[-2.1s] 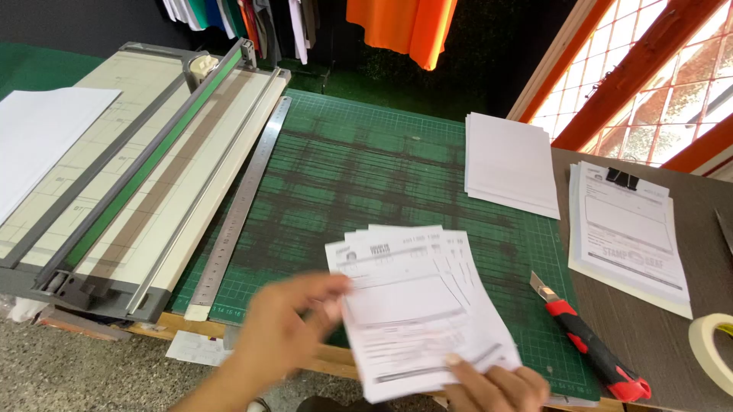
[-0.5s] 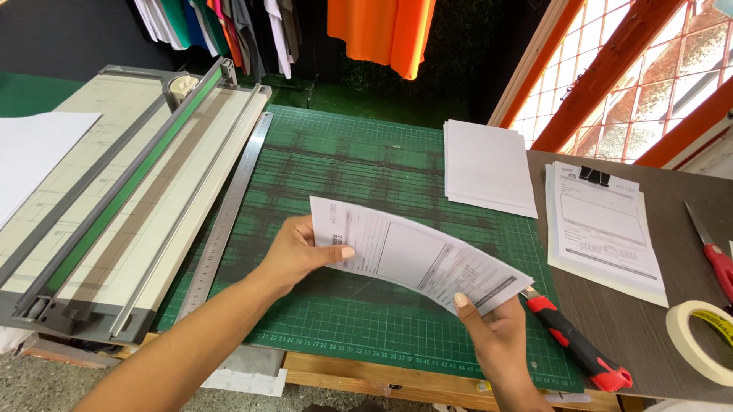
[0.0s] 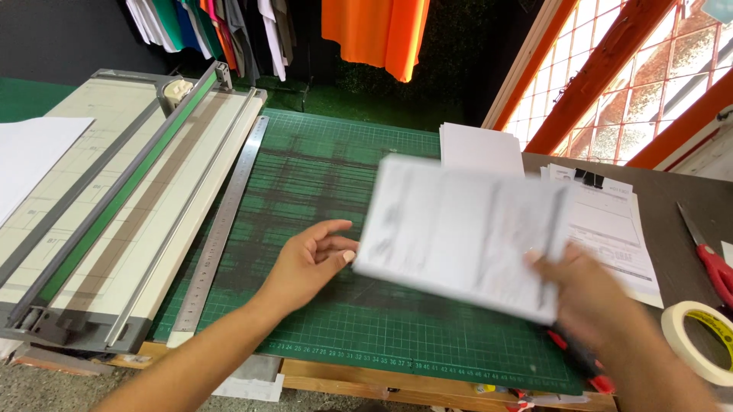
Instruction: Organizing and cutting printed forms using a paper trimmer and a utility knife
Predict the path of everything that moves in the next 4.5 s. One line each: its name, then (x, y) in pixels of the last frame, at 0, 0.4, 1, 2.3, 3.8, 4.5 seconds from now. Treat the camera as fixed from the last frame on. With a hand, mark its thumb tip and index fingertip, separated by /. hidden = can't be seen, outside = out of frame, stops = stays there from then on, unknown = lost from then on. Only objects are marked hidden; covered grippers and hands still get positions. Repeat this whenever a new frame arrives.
small stack of cut printed forms: (464, 238) (496, 136) (488, 156) hidden (506, 179) (506, 179)
large sheets printed with two forms: hidden hidden hidden outside (289, 72) (401, 142)
left hand: (350, 257)/(352, 227) (355, 277)/(365, 268) (360, 306)/(371, 303) outside (89, 26)/(100, 2) (324, 167)/(317, 153)
right hand: (529, 256)/(520, 239) (520, 182)/(501, 148) (480, 197)/(482, 174) (7, 247)/(14, 252) outside (437, 191)/(446, 179)

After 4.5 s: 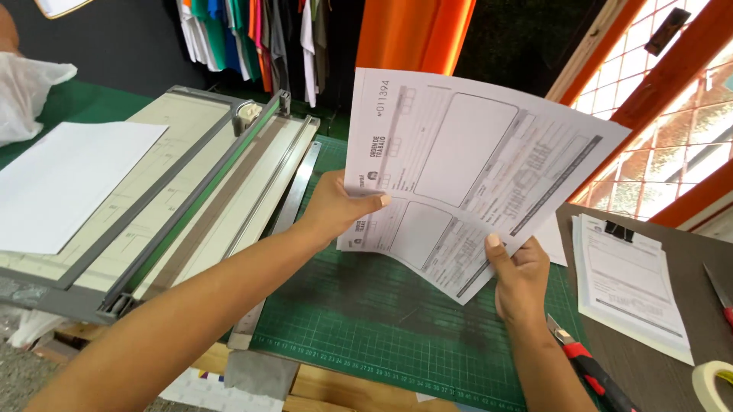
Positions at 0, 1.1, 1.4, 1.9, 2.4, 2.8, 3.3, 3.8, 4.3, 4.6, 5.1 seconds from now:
large sheets printed with two forms: (464, 183) (470, 188) (463, 191) (342, 232) (239, 212) (231, 208) (242, 215) (239, 213) (237, 213) (227, 211) (229, 211)
left hand: (393, 198)/(386, 185) (401, 215)/(393, 209) (397, 223)/(385, 222) (242, 141)/(231, 104) (124, 164)/(138, 137) (157, 203)/(179, 183) (168, 243)/(193, 210) (172, 244)/(222, 183) (168, 246)/(218, 183) stops
right hand: (491, 230)/(499, 220) (481, 233)/(492, 223) (481, 239)/(484, 234) (389, 250)/(383, 244) (269, 215)/(279, 215) (266, 217)/(277, 217) (291, 209)/(305, 213) (294, 224)/(310, 215) (291, 224)/(308, 215) (156, 280)/(183, 242) (149, 349)/(169, 303)

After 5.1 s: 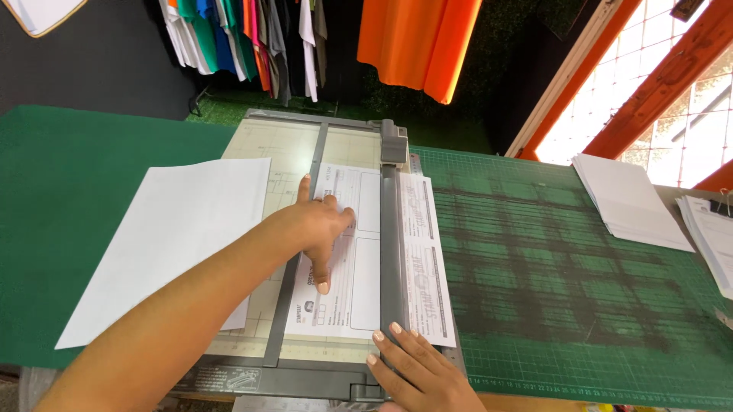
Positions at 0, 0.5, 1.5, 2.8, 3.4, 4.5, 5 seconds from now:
large sheets printed with two forms: (371, 245) (370, 248) (378, 245) (382, 239) (582, 283) (559, 294) (559, 294)
steel ruler: (460, 363) (460, 363) (460, 363) (460, 363) (460, 363) (460, 363) (448, 256)
gray hinged trimmer rail: (392, 252) (393, 243) (393, 243) (399, 231) (379, 226) (368, 231) (368, 231)
cream and gray sliding cutter head: (393, 147) (394, 143) (398, 210) hidden hidden (338, 356) (338, 356)
left hand: (325, 296)/(345, 218) (329, 282)/(361, 215) (333, 292)/(359, 211) (391, 387)/(402, 379) (387, 409)/(396, 378) unknown
right hand: outside/(368, 359) (399, 155)/(396, 143) (385, 204)/(390, 220) (425, 219)/(429, 223) (606, 318)/(620, 303) outside/(463, 358) outside/(439, 362)

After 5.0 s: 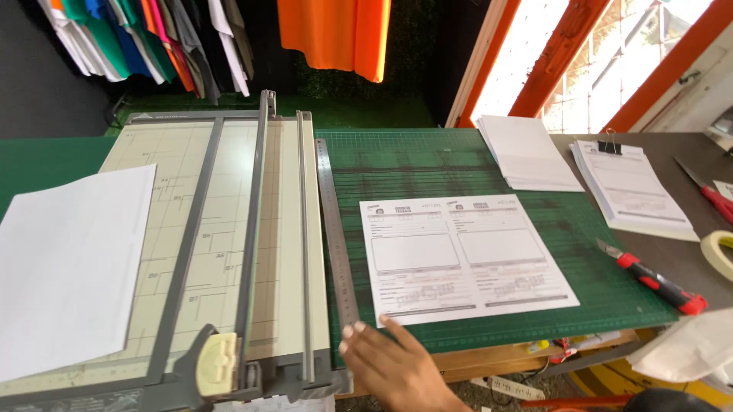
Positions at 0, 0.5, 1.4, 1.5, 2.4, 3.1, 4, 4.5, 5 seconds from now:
steel ruler: (336, 243) (474, 238) (448, 244) (447, 244) (447, 248) (447, 256) (456, 257) (458, 256) (440, 258)
right hand: (350, 406)/(339, 349) (491, 342)/(480, 332) (469, 370)/(467, 347) (479, 383)/(465, 347) (486, 382)/(470, 348) (487, 376)/(494, 363) (491, 379)/(496, 364) (484, 387)/(497, 364) (630, 279)/(639, 255)

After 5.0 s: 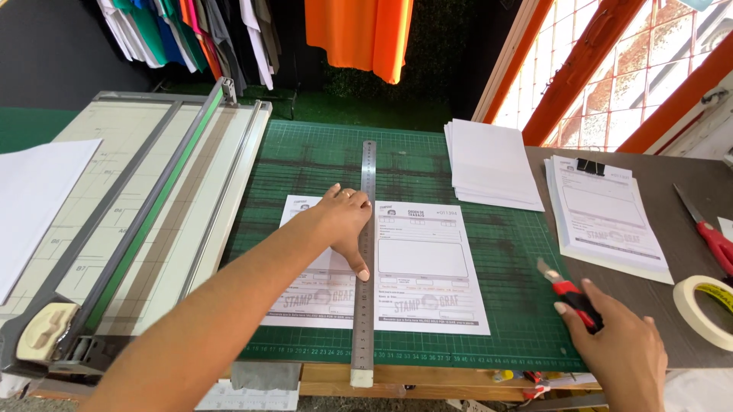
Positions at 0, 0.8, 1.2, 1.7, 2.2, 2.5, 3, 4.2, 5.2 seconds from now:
steel ruler: (365, 257) (364, 251) (367, 251) (361, 249) (367, 250) (366, 250) (361, 246) (357, 235) (245, 236)
red and black utility knife: (582, 309) (405, 233) (370, 221) (357, 213) (351, 200) (337, 208) (331, 279) (581, 312) (590, 313)
left hand: (367, 282)/(365, 210) (369, 297)/(366, 207) (371, 306)/(371, 210) (369, 308)/(371, 210) (383, 253)/(376, 208) (376, 255)/(373, 209) (362, 305)/(371, 209) (351, 396)/(405, 337) (278, 368)/(270, 313)
right hand: (563, 305)/(584, 281) (406, 247)/(418, 221) (379, 238)/(390, 219) (378, 240)/(386, 216) (375, 242)/(380, 214) (367, 268)/(377, 225) (379, 359)/(389, 304) (599, 339)/(612, 311) (479, 366)/(465, 357)

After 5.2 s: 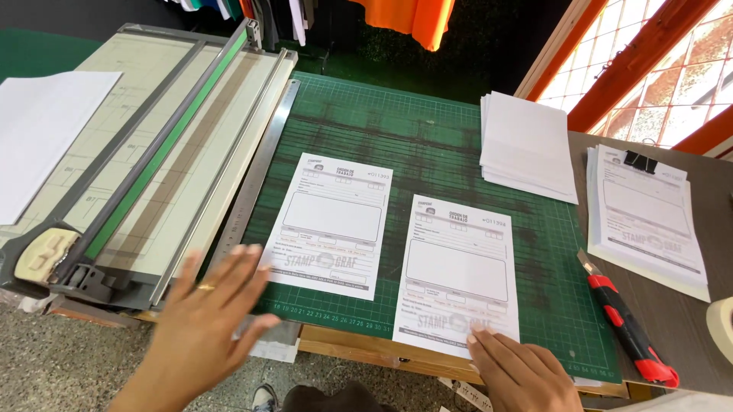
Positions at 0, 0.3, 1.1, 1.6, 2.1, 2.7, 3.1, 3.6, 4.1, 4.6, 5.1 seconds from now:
half-sheet printed form: (458, 275) (465, 254) (464, 254) (464, 256) (453, 263) (516, 292) (570, 310) (685, 269) (679, 281) (526, 293) (559, 296)
half-sheet printed form: (330, 225) (331, 236) (335, 233) (340, 230) (343, 225) (453, 284) (564, 303) (678, 277) (672, 288) (503, 285) (537, 288)
half-sheet printed form: hidden hidden hidden hidden (481, 244) (481, 244) (470, 267) (460, 273) (459, 229) (438, 284) (491, 273)
half-sheet printed form: hidden hidden hidden hidden (350, 241) (350, 241) (350, 241) (350, 241) (350, 241) (350, 241) (336, 257)
left hand: (277, 325)/(275, 270) (321, 333)/(315, 278) (271, 298)/(298, 284) (290, 286)/(291, 284) (278, 267)/(293, 259) (442, 353)/(445, 348) (459, 372)/(466, 318) (435, 332)/(441, 325) (410, 250)/(424, 248) (455, 339)/(459, 332) (284, 330)/(318, 302)
right hand: (482, 356)/(469, 344) (505, 326)/(492, 315) (495, 327)/(476, 321) (487, 327)/(476, 328) (489, 327)/(485, 319) (477, 365)/(459, 378) (623, 361)/(641, 364) outside outside/(727, 402) (479, 349)/(470, 355) (537, 346)/(572, 336)

